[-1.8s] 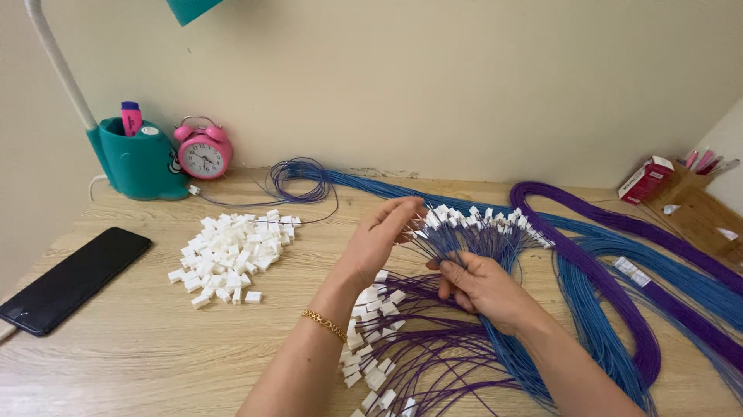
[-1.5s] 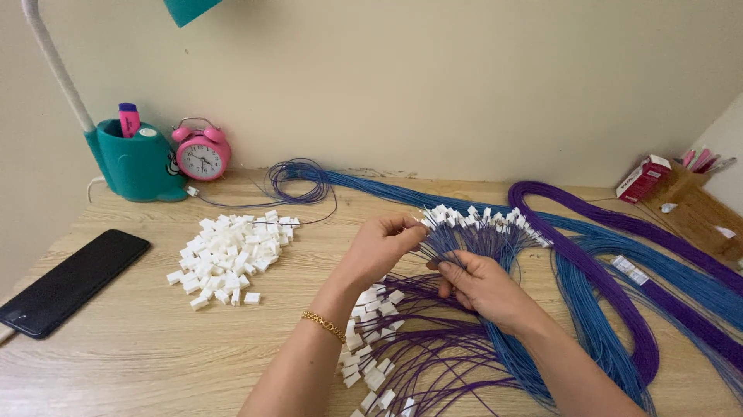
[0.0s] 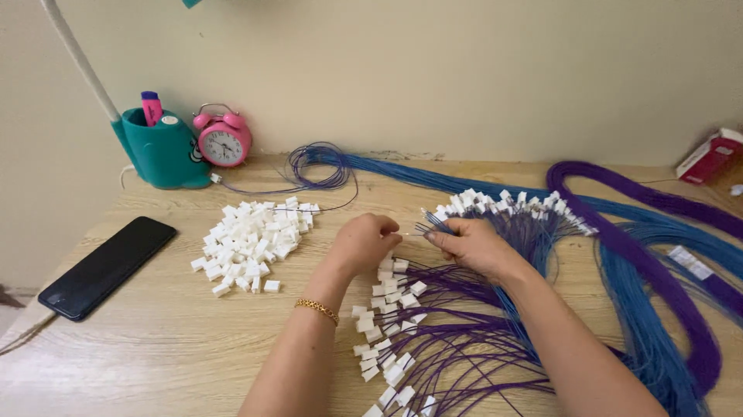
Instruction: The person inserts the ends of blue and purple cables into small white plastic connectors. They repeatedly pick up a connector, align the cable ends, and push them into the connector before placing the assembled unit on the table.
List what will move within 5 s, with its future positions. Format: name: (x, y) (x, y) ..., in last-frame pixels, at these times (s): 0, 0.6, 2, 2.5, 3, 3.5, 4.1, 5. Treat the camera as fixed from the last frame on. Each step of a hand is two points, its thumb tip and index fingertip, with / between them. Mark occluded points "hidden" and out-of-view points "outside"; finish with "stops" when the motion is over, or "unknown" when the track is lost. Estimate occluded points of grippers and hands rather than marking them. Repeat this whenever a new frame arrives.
bundle of blue cables: (453, 234) (455, 229) (467, 224) (470, 224) (470, 220) (469, 227) (468, 227) (462, 229)
left hand: (399, 238)/(398, 229) (415, 264)/(403, 260) (426, 223)/(431, 214) (418, 224)/(425, 218) (423, 228)/(425, 222) (422, 227)/(422, 215) (423, 229)/(425, 219) (428, 230)/(425, 219)
right hand: (431, 234)/(436, 243) (435, 225)/(441, 238) (443, 224)/(448, 228) (448, 229)/(451, 225) (448, 223)/(452, 223) (448, 235)/(450, 228) (446, 231)/(450, 228) (440, 235)/(446, 232)

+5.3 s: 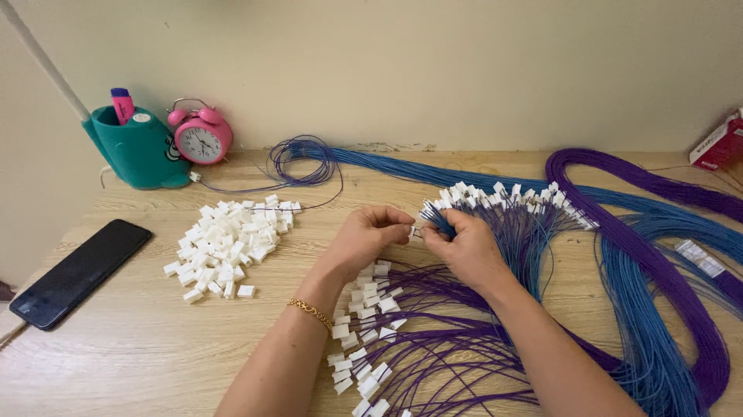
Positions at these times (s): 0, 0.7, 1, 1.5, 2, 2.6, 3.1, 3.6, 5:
bundle of blue cables: (446, 228) (430, 234) (439, 227) (429, 231) (430, 226) (433, 223) (430, 227) (443, 219) (446, 224)
left hand: (411, 232)/(410, 222) (400, 231)/(400, 218) (379, 253)/(377, 247) (371, 258)/(376, 254) (403, 227)/(406, 218) (405, 219)/(406, 221) (409, 221)/(409, 224) (404, 224)/(408, 222) (393, 214)/(403, 212)
right hand: (425, 232)/(430, 233) (418, 240)/(417, 238) (426, 229)/(427, 234) (422, 233)/(418, 237) (420, 232)/(421, 234) (421, 220)/(419, 231) (417, 225)/(414, 235) (425, 226)/(428, 233) (423, 234)/(429, 233)

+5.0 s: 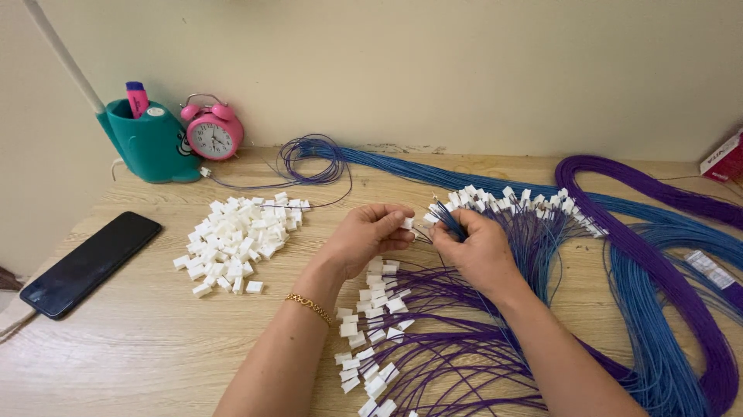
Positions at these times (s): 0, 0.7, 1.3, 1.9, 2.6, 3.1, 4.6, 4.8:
white connector with purple wire: (407, 224) (412, 228) (411, 227) (416, 227) (411, 237) (424, 232) (418, 230) (420, 227)
left hand: (403, 215)/(412, 214) (410, 216)/(417, 219) (412, 213)/(417, 217) (414, 214)/(417, 218) (405, 221)/(405, 212) (415, 265)/(411, 255) (386, 243)/(392, 240) (399, 227)/(405, 220)
right hand: (432, 237)/(438, 235) (433, 234)/(439, 233) (430, 236)/(436, 232) (427, 235)/(434, 230) (431, 232)/(431, 235) (455, 222)/(449, 225) (430, 234)/(429, 235) (428, 231)/(430, 231)

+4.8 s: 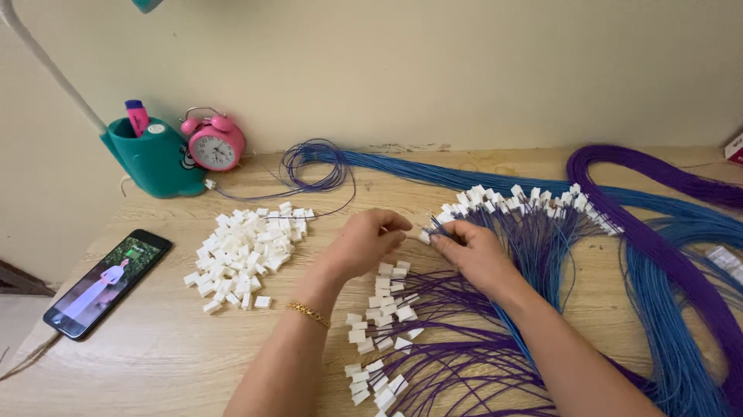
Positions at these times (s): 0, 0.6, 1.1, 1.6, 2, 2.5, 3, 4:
left hand: (404, 238)/(410, 230) (416, 240)/(419, 234) (418, 237)/(420, 233) (419, 237)/(419, 236) (412, 232)/(407, 214) (410, 241)/(405, 213) (412, 241)/(407, 215) (414, 247)/(410, 218)

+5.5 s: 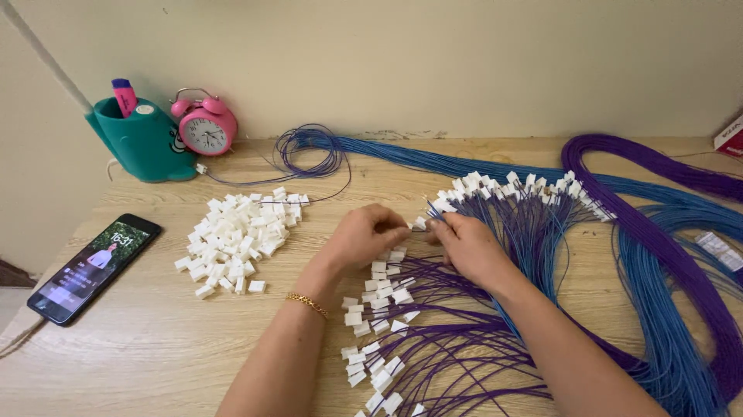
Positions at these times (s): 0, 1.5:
left hand: (407, 235)/(405, 226) (417, 222)/(418, 228)

